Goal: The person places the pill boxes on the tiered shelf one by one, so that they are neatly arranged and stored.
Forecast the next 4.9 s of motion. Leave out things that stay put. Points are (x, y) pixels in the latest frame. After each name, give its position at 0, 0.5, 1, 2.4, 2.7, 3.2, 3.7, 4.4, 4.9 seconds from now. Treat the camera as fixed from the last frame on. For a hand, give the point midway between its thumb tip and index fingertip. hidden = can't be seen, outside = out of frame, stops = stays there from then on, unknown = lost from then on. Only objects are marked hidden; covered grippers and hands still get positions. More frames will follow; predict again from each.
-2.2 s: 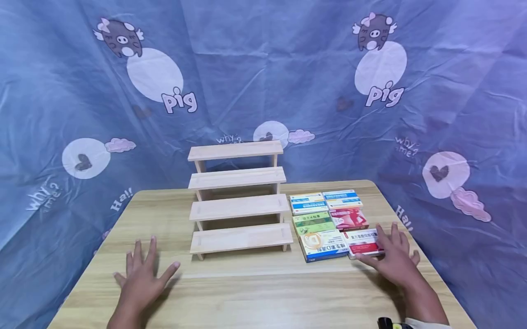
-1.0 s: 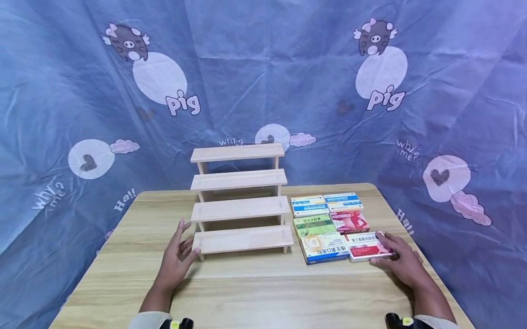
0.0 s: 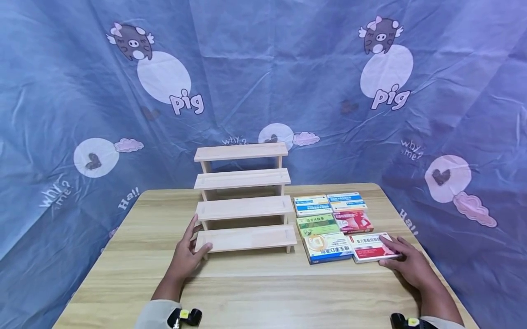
white pill box with red stripe: (373, 247) (375, 248) (378, 245) (367, 209) (357, 196) (342, 179) (326, 163) (303, 139) (282, 136)
right hand: (389, 248) (394, 250) (398, 247) (390, 214) (378, 202) (360, 184) (344, 167) (320, 141) (297, 137)

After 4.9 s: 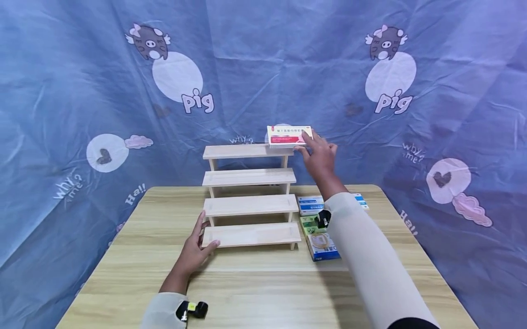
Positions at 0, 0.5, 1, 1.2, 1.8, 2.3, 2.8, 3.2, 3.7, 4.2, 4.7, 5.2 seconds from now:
white pill box with red stripe: (290, 136) (270, 135) (254, 138) (247, 140) (235, 146) stops
right hand: (304, 138) (283, 136) (266, 139) (259, 139) (247, 143) (242, 146) (243, 147) (249, 144) (273, 144) (293, 154) (319, 159) (339, 168)

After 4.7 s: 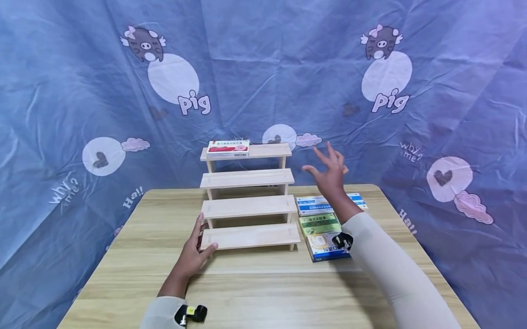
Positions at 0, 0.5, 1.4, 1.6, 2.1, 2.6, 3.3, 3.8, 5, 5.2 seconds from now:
right hand: (315, 159) (334, 168) (360, 193) (364, 197) (370, 207) (371, 216) (368, 224) stops

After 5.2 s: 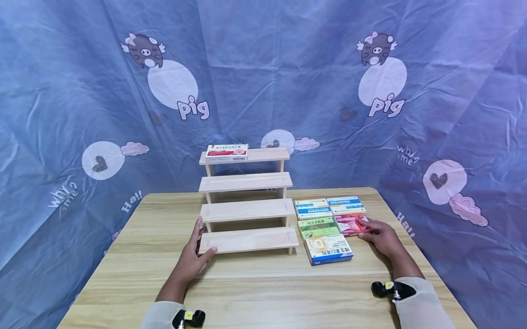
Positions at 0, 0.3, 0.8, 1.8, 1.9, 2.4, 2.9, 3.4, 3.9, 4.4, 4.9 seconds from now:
red pill box: (353, 224) (353, 224) (358, 222) (369, 210) (369, 208) (366, 202) (358, 196) (353, 190) (337, 181) (324, 171) (313, 163)
right hand: (368, 229) (370, 227) (376, 226) (385, 215) (386, 214) (383, 207) (375, 203) (371, 198) (353, 187) (338, 177) (327, 168)

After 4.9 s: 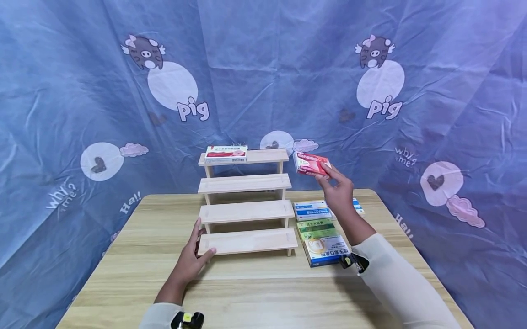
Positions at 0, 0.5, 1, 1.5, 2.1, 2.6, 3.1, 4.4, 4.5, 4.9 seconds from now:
red pill box: (312, 164) (295, 156) (282, 154) (276, 150) (269, 151) stops
right hand: (325, 169) (308, 159) (294, 157) (288, 151) (280, 152) (278, 153) (279, 151) (312, 170) (315, 172) (328, 179)

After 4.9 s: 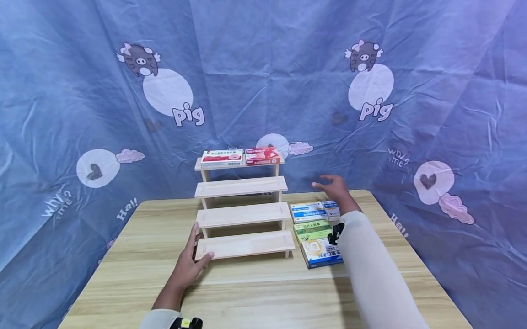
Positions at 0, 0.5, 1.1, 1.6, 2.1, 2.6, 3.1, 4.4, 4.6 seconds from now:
blue and white pill box: (333, 209) (333, 209) (333, 209) (333, 209) (333, 209) (342, 206) stops
right hand: (324, 181) (336, 186) (353, 197) (356, 207) (357, 208) (356, 210) (355, 211) (359, 210) (360, 207)

